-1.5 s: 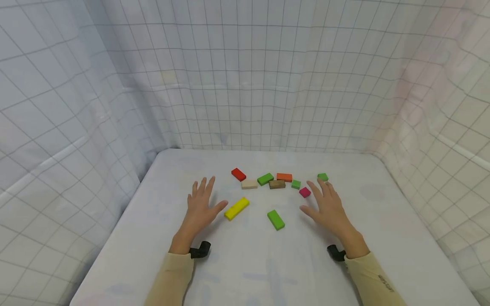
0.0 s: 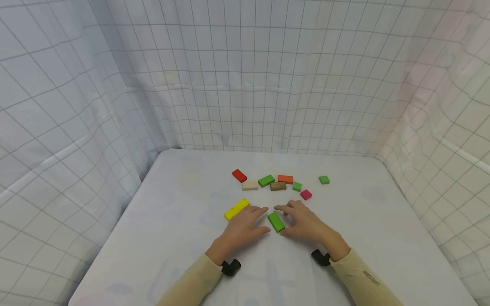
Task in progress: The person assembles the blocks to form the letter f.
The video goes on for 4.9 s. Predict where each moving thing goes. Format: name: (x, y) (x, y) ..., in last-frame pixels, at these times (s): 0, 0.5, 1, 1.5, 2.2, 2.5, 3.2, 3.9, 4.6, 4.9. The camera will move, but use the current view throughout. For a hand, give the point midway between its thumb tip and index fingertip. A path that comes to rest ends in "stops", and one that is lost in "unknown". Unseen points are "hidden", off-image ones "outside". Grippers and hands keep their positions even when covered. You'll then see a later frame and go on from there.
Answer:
green rectangular block: (276, 222) (277, 222) (274, 225) (271, 229) stops
left hand: (261, 218) (262, 223) (263, 227) (260, 229) (259, 230) (259, 230) (259, 230) (257, 227) (258, 243) (258, 243)
right hand: (270, 220) (269, 223) (268, 227) (265, 231) (265, 232) (264, 232) (267, 225) (260, 197) (240, 198) (237, 201)

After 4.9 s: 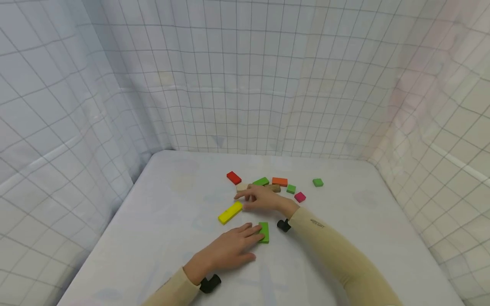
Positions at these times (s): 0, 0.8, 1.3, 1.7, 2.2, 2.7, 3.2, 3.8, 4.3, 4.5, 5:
long yellow block: (230, 212) (235, 205) (243, 198) (254, 192) (263, 194) (265, 202) (266, 209) stops
left hand: (252, 246) (254, 243) (255, 239) (256, 237) stops
right hand: (231, 204) (237, 200) (243, 190) (252, 182) (258, 182) (258, 190) (257, 199) (255, 207) stops

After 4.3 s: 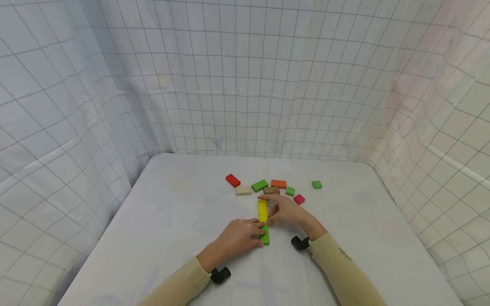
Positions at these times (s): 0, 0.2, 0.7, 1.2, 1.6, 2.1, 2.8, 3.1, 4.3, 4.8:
right hand: (254, 209) (254, 209) (254, 210) (256, 210) (259, 202) (257, 184) (254, 182) (252, 183) (256, 185) (256, 178)

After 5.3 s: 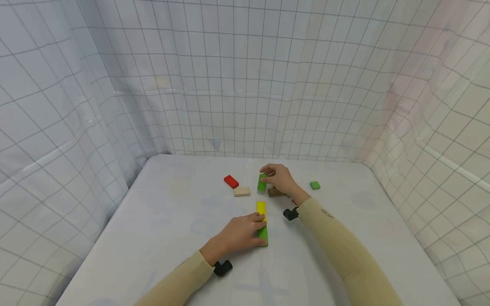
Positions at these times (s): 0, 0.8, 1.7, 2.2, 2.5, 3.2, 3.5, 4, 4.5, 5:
green rectangular block: (262, 183) (261, 191) stops
left hand: (259, 234) (259, 234) (259, 233) (259, 233) (259, 234) (259, 234) (260, 234) (259, 230) (244, 206) (237, 196)
right hand: (253, 176) (250, 183) (250, 189) (249, 193) (249, 194) (249, 194) (250, 195) (253, 202) (253, 207) (253, 208)

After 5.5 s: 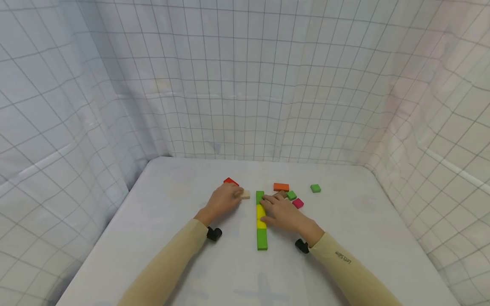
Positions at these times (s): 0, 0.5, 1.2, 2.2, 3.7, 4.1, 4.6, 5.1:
left hand: (234, 195) (234, 195) (234, 194) (240, 194) (240, 195) (241, 198) (246, 208) (243, 211)
right hand: (252, 210) (252, 210) (252, 210) (252, 210) (253, 209) (254, 201) (247, 182) (230, 176)

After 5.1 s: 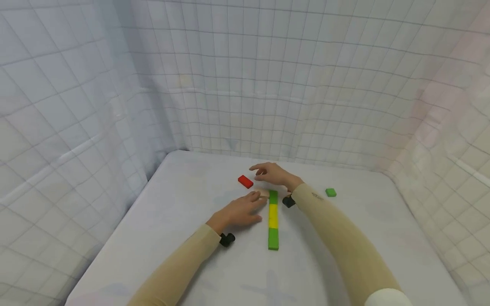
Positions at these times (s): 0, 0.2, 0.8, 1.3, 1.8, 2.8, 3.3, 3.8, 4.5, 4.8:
red rectangular block: (245, 181) (245, 181) (244, 180) (246, 180) (252, 178) (268, 170) (272, 177) (274, 182) stops
right hand: (245, 174) (243, 174) (238, 179) (238, 180) (243, 177) (258, 167) (263, 174) (265, 179) (264, 183) (264, 184)

